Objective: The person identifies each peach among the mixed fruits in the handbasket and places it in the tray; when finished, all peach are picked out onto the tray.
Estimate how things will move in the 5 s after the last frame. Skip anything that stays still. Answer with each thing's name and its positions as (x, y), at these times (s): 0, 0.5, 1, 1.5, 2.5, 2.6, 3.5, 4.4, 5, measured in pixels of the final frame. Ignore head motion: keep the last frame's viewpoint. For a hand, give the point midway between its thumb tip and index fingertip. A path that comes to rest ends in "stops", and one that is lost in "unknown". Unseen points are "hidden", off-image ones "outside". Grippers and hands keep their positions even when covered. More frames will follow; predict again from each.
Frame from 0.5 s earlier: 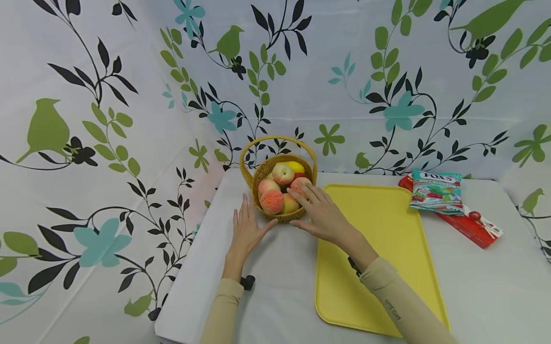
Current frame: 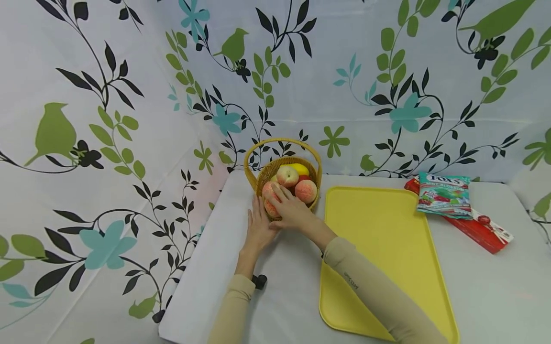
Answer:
pink-orange peach: (272, 206) (274, 208) (304, 210) (342, 206) (350, 211) (349, 210) (355, 210) stops
right hand: (262, 209) (267, 208) (295, 212) (331, 208) (341, 209) (341, 210) (325, 196) (272, 181) (272, 176)

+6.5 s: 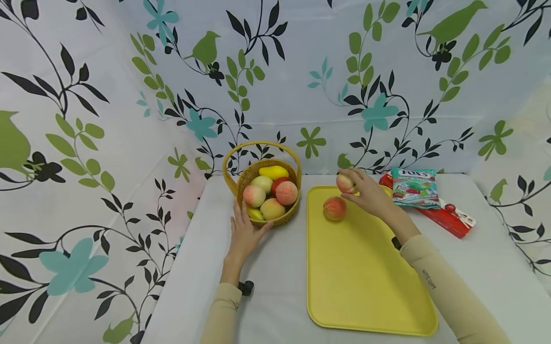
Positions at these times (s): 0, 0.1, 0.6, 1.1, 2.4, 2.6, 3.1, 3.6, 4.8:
pale cream peach with pink blush: (346, 183) (355, 186) (377, 200) (373, 206) (378, 214) stops
rosy pink peach: (287, 192) (287, 192) (287, 192) (287, 192) (287, 192) (287, 192) (285, 195) (291, 195) (342, 232)
right hand: (335, 183) (345, 186) (365, 200) (361, 206) (274, 196) (272, 194) (274, 196) (281, 198) (332, 233)

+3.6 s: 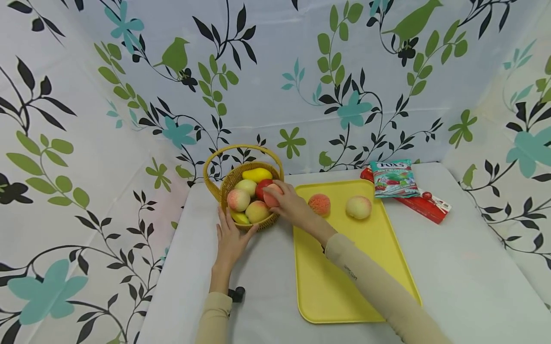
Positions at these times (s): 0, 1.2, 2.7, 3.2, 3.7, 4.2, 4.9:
rosy pink peach: (273, 196) (325, 229) hidden (331, 236) stops
right hand: (264, 200) (315, 231) (293, 221) (247, 209) (230, 203) stops

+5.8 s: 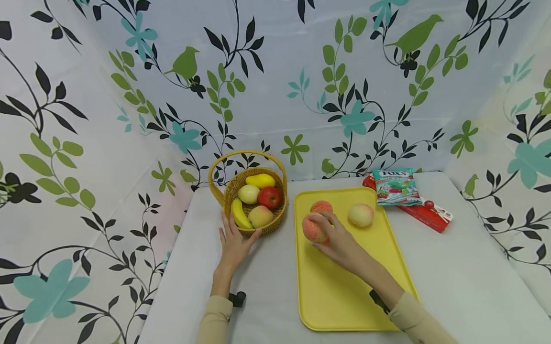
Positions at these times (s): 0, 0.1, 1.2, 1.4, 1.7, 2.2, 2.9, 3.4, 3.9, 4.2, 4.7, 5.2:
pink and cream peach: (315, 227) (322, 229) (373, 241) (373, 242) (374, 243) (374, 249) (390, 257) stops
yellowish peach: (260, 217) (260, 217) (260, 217) (260, 217) (260, 217) (260, 217) (260, 217) (260, 217) (260, 216) (260, 215) (260, 213) (266, 203)
right hand: (306, 231) (313, 233) (366, 243) (366, 244) (366, 244) (362, 245) (323, 230) (264, 209) (234, 215) (243, 220) (247, 217) (255, 209)

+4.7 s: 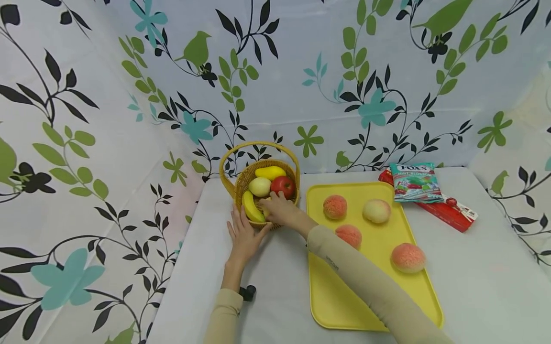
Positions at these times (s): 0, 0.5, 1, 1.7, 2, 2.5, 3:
yellowish peach: (271, 207) (279, 198) (297, 223) (331, 264) (333, 266) (336, 272) (358, 313)
right hand: (258, 211) (267, 203) (286, 229) (318, 263) (322, 267) (323, 266) (344, 256)

